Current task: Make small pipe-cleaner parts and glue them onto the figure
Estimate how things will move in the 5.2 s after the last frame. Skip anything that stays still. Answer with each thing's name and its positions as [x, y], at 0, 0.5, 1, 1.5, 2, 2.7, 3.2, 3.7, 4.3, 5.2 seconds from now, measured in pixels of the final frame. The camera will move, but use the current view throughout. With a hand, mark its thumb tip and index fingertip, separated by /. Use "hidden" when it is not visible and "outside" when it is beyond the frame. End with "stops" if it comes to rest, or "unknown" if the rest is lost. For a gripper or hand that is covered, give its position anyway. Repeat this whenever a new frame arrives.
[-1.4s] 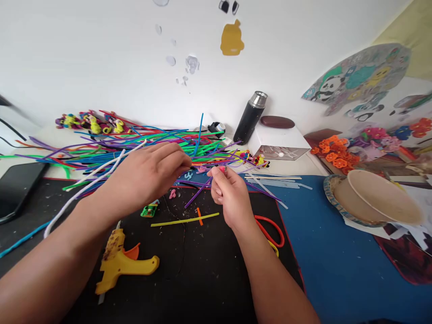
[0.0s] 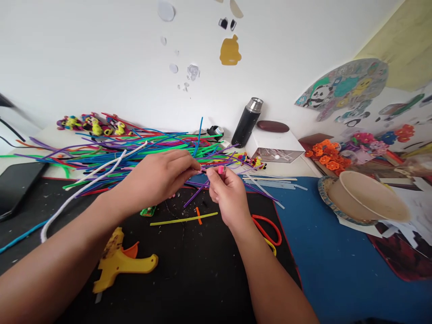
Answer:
small pink pipe-cleaner figure: [221, 170] [226, 168] [228, 168] [225, 170] [216, 173] [214, 176] [213, 175] [214, 174] [205, 178] [179, 197]
short black pipe-cleaner piece: [203, 170] hidden hidden hidden hidden hidden hidden hidden [187, 178] [155, 186]
left hand: [194, 172]/[198, 172] [199, 199]/[205, 201] [203, 196]/[204, 201] [198, 179]/[195, 183] [195, 180]/[193, 185] [192, 182]/[191, 186] [194, 181]/[190, 187] [200, 172]/[195, 178] [170, 149]/[199, 152] [134, 145]/[167, 142]
right hand: [207, 166]/[210, 177] [214, 161]/[216, 179] [216, 160]/[216, 179] [213, 161]/[215, 178] [203, 168]/[212, 184] [202, 172]/[210, 186] [201, 172]/[208, 186] [201, 170]/[210, 184] [192, 172]/[196, 188] [163, 194]/[158, 187]

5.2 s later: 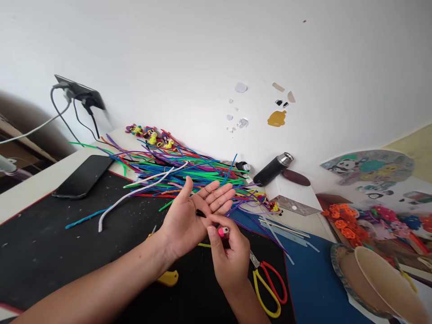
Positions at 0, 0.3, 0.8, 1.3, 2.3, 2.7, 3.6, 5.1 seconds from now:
small pink pipe-cleaner figure: [223, 232] [219, 237] [206, 250] [206, 254] [203, 242] [206, 246] [212, 242] [208, 233]
short black pipe-cleaner piece: [200, 213] [193, 217] [191, 221] [191, 225] [188, 232] [189, 237] hidden hidden
left hand: [194, 176]/[217, 179] [188, 178]/[209, 183] [186, 183]/[208, 187] [186, 188]/[208, 191] [181, 193]/[205, 199] [189, 200]/[200, 208] [203, 241]/[191, 242] [196, 217]/[194, 219]
right hand: [211, 226]/[207, 218] [206, 231]/[202, 223] [193, 249]/[190, 236] [193, 251]/[191, 237] [191, 242]/[189, 241] [196, 242]/[194, 245] [208, 242]/[203, 240] [200, 227]/[206, 247]

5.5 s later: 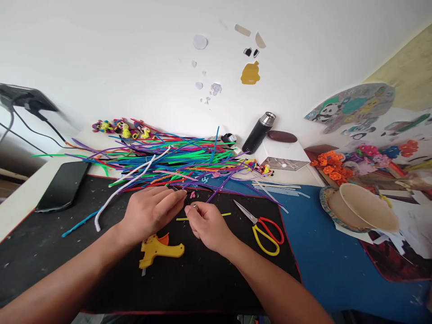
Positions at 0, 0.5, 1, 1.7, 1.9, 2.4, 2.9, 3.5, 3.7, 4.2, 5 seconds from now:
small pink pipe-cleaner figure: [194, 208] [194, 206] [192, 206] [191, 207] [193, 206] [196, 209] [210, 199] [211, 199] [209, 201] [208, 204] [209, 205]
left hand: [183, 198]/[183, 198] [181, 200]/[181, 199] [180, 204]/[183, 202] [181, 206]/[185, 205] [179, 206]/[183, 206] [179, 203]/[181, 204] [184, 207]/[182, 211] [187, 209]/[183, 215] [186, 209]/[183, 214] [190, 208]/[186, 211] [195, 201]/[190, 206]
right hand: [181, 207]/[196, 221] [181, 208]/[195, 221] [179, 206]/[193, 219] [178, 206]/[193, 221] [179, 205]/[194, 219] [183, 211]/[197, 219] [196, 200]/[197, 205] [197, 200]/[197, 205] [195, 201]/[197, 208] [194, 205]/[197, 212] [195, 206]/[198, 213]

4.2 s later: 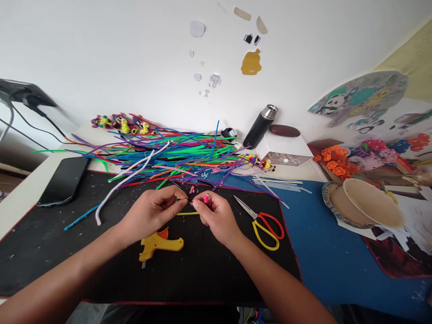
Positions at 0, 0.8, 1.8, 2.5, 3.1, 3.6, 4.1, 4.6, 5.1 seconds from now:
small pink pipe-cleaner figure: [207, 199] [207, 200] [206, 203] [204, 205] [198, 207] [190, 214] [191, 213] [191, 209] [171, 230]
short black pipe-cleaner piece: hidden hidden hidden hidden hidden hidden hidden [147, 214] [157, 233]
left hand: [188, 203]/[184, 205] [192, 196]/[188, 201] [181, 182]/[183, 191] [168, 179]/[184, 181] [136, 180]/[153, 177] [132, 186]/[141, 184] [137, 189]/[142, 187] [144, 192]/[147, 191] [162, 195]/[184, 201]
right hand: [192, 200]/[195, 207] [193, 201]/[196, 207] [191, 205]/[195, 210] [188, 206]/[193, 212] [185, 210]/[186, 212] [187, 216]/[185, 214] [188, 215]/[185, 215] [180, 212]/[181, 215] [173, 227]/[164, 232]

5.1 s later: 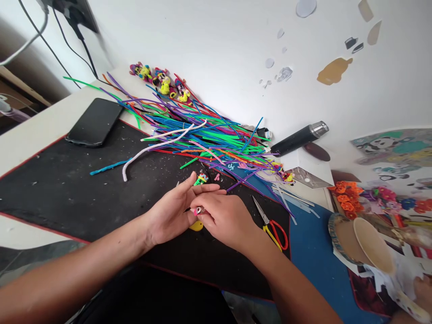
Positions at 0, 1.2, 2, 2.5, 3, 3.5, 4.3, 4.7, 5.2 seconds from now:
small pink pipe-cleaner figure: [198, 211] [207, 205] [206, 205] [206, 203] [202, 201] [217, 195] [228, 197] stops
short black pipe-cleaner piece: [188, 210] [190, 206] [192, 206] [190, 203] [191, 207] [200, 202] [214, 193] [215, 197] [217, 202]
left hand: [199, 174]/[219, 188] [182, 166]/[211, 173] [186, 168]/[215, 177] [177, 163]/[207, 169] [186, 167]/[213, 176] [189, 175]/[202, 179] [220, 191]/[210, 196] [221, 194]/[210, 203] [221, 199]/[208, 206]
right hand: [201, 209]/[192, 211] [205, 205]/[199, 204] [204, 204]/[194, 201] [201, 204]/[194, 201] [201, 204]/[193, 197] [205, 197]/[204, 199] [213, 198]/[214, 200] [212, 201]/[215, 207] [212, 204]/[214, 201]

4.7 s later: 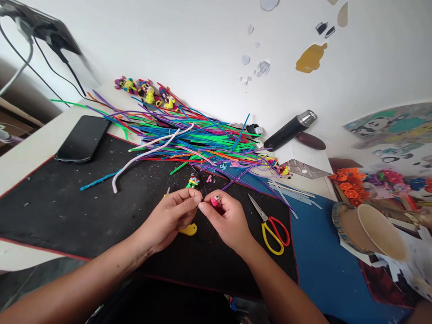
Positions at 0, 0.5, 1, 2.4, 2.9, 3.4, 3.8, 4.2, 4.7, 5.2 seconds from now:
small pink pipe-cleaner figure: [216, 201] [218, 200] [223, 197] [209, 193] [204, 195] [202, 196] [203, 196] [209, 194] [221, 192] [220, 194]
left hand: [206, 196]/[199, 205] [207, 201]/[198, 209] [209, 200]/[204, 208] [201, 189]/[191, 196] [199, 189]/[189, 197] [199, 192]/[190, 199] [200, 194]/[190, 200] [199, 192]/[188, 198] [205, 197]/[194, 202] [191, 177]/[192, 191]
right hand: [200, 204]/[204, 209] [201, 207]/[204, 204] [205, 199]/[209, 202] [199, 193]/[210, 206] [194, 197]/[205, 208] [193, 198]/[205, 209] [194, 199]/[206, 209] [196, 196]/[206, 205] [207, 192]/[206, 195] [206, 193]/[209, 200]

